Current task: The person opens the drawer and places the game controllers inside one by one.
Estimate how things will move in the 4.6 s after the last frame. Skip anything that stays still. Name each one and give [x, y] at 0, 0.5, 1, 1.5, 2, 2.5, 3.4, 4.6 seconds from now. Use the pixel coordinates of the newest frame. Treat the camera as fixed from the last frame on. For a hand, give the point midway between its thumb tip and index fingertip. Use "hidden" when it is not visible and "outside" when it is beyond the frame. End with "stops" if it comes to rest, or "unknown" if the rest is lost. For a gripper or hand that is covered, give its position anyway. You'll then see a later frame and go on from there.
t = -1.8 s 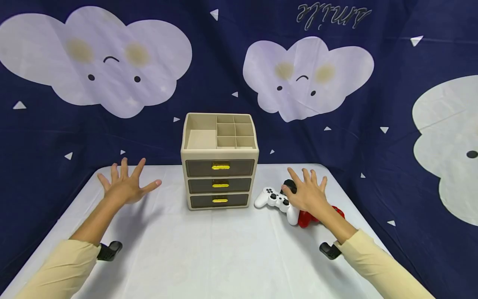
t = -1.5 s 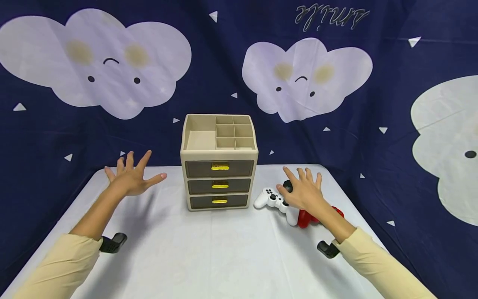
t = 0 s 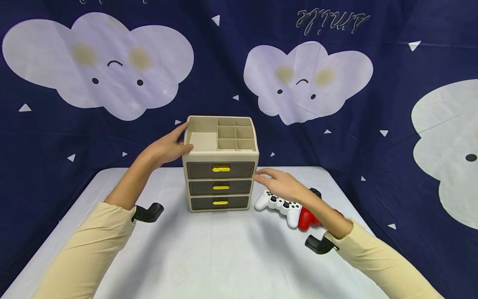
translucent gray drawer with gold handle: [221, 169] [221, 169] [221, 169] [220, 170] [220, 170] [220, 178] [221, 192] [220, 196]
right hand: [255, 174] [240, 173] [231, 174] [224, 171] [224, 171] [226, 181] [228, 203] [236, 206]

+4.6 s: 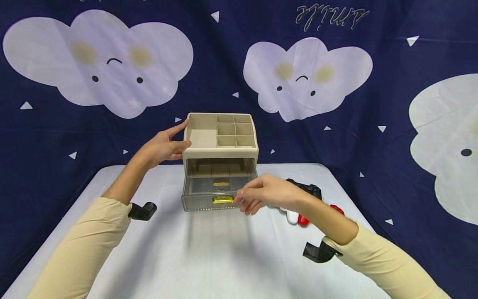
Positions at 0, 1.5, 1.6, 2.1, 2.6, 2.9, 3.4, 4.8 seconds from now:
red game controller: [335, 210] [335, 210] [335, 210] [335, 210] [335, 210] [335, 210] [323, 214] [325, 199]
right hand: [237, 201] [292, 178] [295, 179] [319, 189] [332, 201] [331, 208] [329, 213] [333, 203]

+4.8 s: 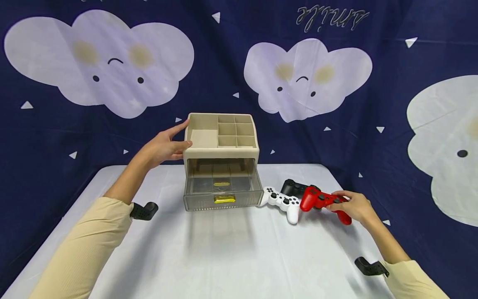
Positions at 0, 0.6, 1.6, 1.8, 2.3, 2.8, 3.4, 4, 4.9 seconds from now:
red game controller: [327, 201] [323, 178] [292, 151] [283, 146] [256, 145] [232, 154] [225, 165] [221, 173] [221, 175]
right hand: [332, 202] [327, 179] [296, 152] [287, 147] [262, 145] [238, 153] [231, 163] [226, 171] [225, 172]

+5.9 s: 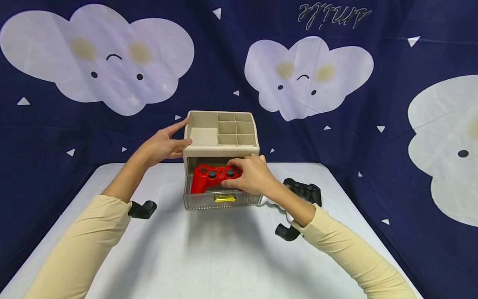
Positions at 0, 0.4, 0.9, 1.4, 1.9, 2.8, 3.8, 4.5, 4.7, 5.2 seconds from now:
translucent gray drawer with gold handle: [223, 192] [223, 192] [223, 192] [223, 192] [223, 192] [223, 191] [221, 187] [220, 181] [220, 179] [220, 173]
right hand: [225, 176] [225, 174] [226, 163] [224, 181] [230, 212] [231, 208] [226, 199] [225, 189] [225, 186] [224, 179]

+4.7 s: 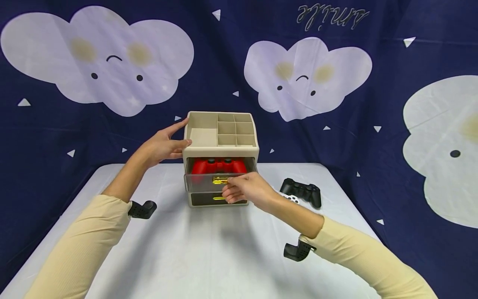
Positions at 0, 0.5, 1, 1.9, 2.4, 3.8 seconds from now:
translucent gray drawer with gold handle: [220, 179] [220, 173] [221, 168] stops
right hand: [225, 186] [224, 179] [224, 173] [223, 168] [223, 167] [230, 183]

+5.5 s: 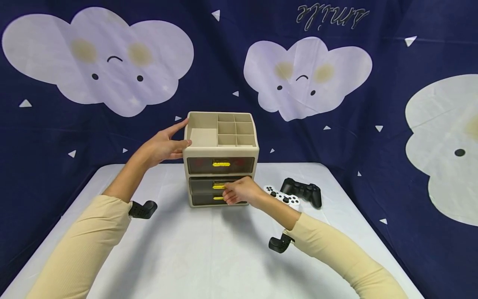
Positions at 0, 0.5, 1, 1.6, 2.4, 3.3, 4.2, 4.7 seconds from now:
translucent gray drawer with gold handle: [220, 187] [220, 192] [220, 198] [220, 203] stops
right hand: [224, 191] [225, 199] [224, 208] [225, 216] [226, 220] [261, 176] [288, 181] [291, 192]

